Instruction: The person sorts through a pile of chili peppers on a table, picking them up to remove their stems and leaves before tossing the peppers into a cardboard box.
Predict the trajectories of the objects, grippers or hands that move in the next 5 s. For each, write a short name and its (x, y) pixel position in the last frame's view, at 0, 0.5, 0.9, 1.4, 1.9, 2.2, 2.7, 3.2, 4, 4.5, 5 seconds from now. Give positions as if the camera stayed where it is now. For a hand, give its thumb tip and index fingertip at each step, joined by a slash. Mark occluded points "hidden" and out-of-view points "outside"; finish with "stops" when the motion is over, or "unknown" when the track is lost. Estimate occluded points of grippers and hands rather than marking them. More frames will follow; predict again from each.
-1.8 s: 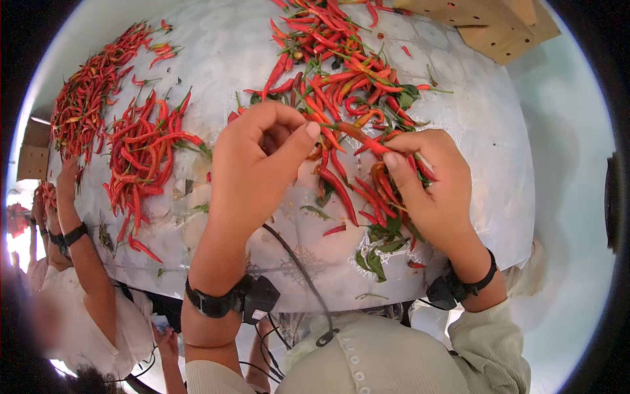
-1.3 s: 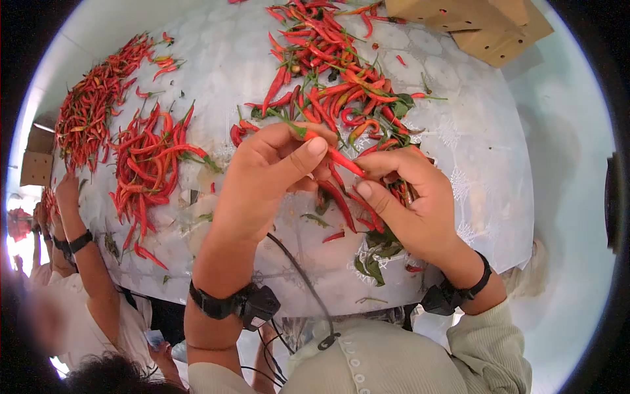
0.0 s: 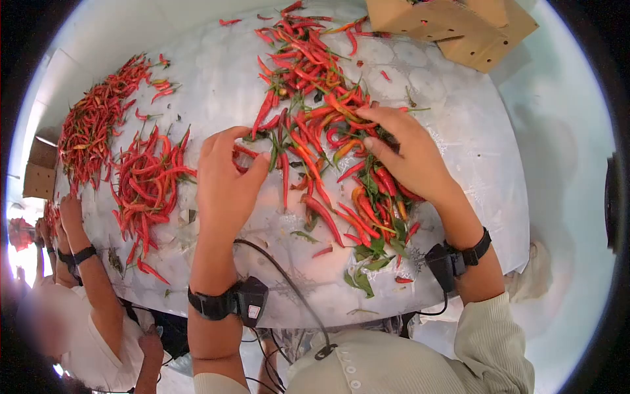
slender red chili: hidden hidden hidden (304, 174) (299, 162) (304, 160) (331, 186) (279, 146) (256, 146) hidden hidden
red chili with long green stem: hidden hidden hidden hidden hidden (332, 199) (339, 192) (289, 149) (263, 149) (304, 183) (293, 167)
large red chili: (324, 217) (324, 217) (324, 217) (324, 217) (324, 217) (324, 217) (324, 217) (324, 217) (331, 202) (317, 180) (309, 185)
left hand: (260, 156)/(245, 131) (280, 159)/(276, 149) (288, 176)/(278, 169) (301, 178)/(284, 178) (295, 167)/(298, 161) (297, 166)/(307, 154) (328, 195)/(338, 187) (281, 162)/(298, 138) (267, 152)/(280, 150) (339, 185)/(329, 176) (308, 167)/(318, 167)
right hand: (372, 142)/(368, 118) (335, 194)/(324, 177) (348, 187)/(340, 171) (350, 187)/(346, 174) (374, 175)/(362, 164) (367, 192)/(363, 177) (362, 188)/(363, 166) (359, 228)/(353, 212) (348, 219)/(356, 206) (346, 206)/(349, 190) (420, 159)/(425, 150)

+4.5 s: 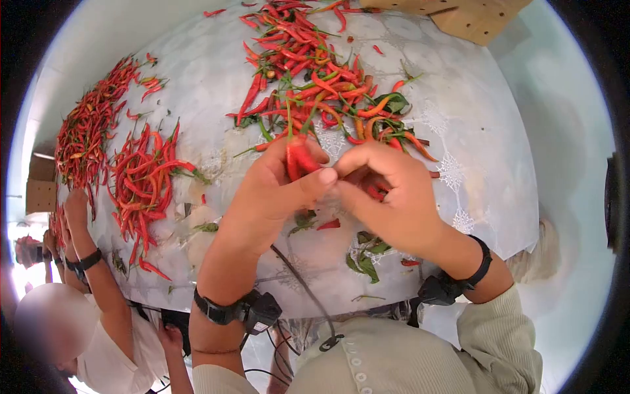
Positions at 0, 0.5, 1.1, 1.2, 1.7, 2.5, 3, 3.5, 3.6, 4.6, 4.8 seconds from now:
red chili with long green stem: (292, 164) (280, 148) (272, 156) (275, 155) (289, 159) (293, 173) hidden hidden hidden hidden hidden
large red chili: (306, 161) (300, 167) (291, 151) (293, 151) (301, 153) (312, 165) hidden hidden hidden hidden hidden
plump red chili: hidden (394, 154) (394, 154) (386, 150) (371, 158) (331, 169) hidden hidden hidden hidden hidden
orange-red chili: hidden hidden hidden hidden hidden hidden hidden hidden hidden (373, 166) (370, 146)
left hand: (330, 164)/(320, 155) (296, 147)/(308, 147) (299, 159)/(300, 151) (304, 158)/(303, 151) (310, 157)/(318, 157) (324, 180)/(328, 159) (124, 148)/(104, 155) (266, 191)/(249, 159) (277, 202)/(262, 166) (320, 187)/(312, 184) (333, 191)/(328, 185)
right hand: (340, 187)/(342, 169) (420, 133)/(424, 124) (396, 150)/(405, 137) (393, 159)/(404, 149) (383, 143)/(375, 154) (378, 150)/(379, 136) (390, 192)/(393, 168) (407, 144)/(413, 130) (405, 158)/(410, 146) (399, 189)/(405, 178) (389, 176)/(391, 174)

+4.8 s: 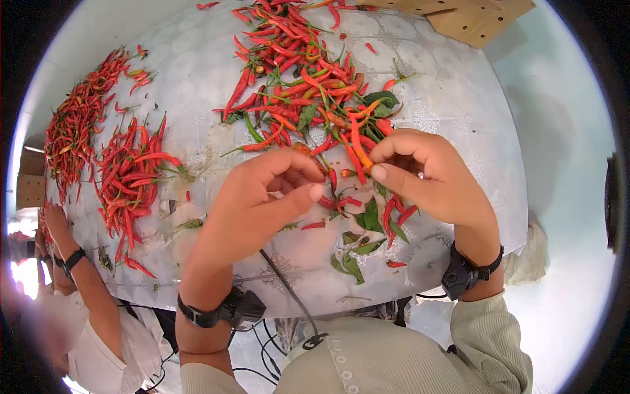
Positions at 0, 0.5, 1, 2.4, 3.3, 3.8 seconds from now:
orange-red chili: (358, 146) (298, 156) (286, 149) (190, 123) hidden hidden
short red chili: (385, 127) (385, 127) (385, 130) hidden (430, 105) (430, 105)
orange-green chili: hidden hidden (372, 145) (368, 120) (384, 122) (323, 177)
left hand: (319, 191)/(314, 185) (304, 167)/(308, 162) (285, 154)/(299, 145) (204, 126)/(214, 117) (122, 140)/(100, 132) (317, 189)/(315, 171)
right hand: (377, 178)/(379, 175) (371, 157)/(380, 146) (388, 153)/(386, 143) (376, 123)/(372, 110) (392, 114)/(378, 114) (332, 190)/(332, 188)

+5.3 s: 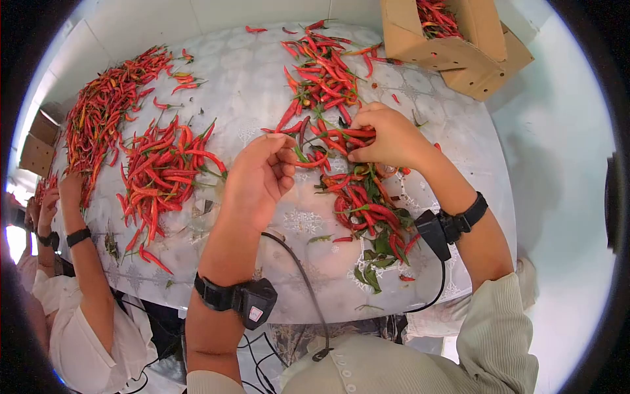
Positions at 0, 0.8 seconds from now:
left hand: (276, 137)/(287, 142) (302, 150)/(300, 134)
right hand: (357, 158)/(359, 134) (428, 165)/(422, 158)

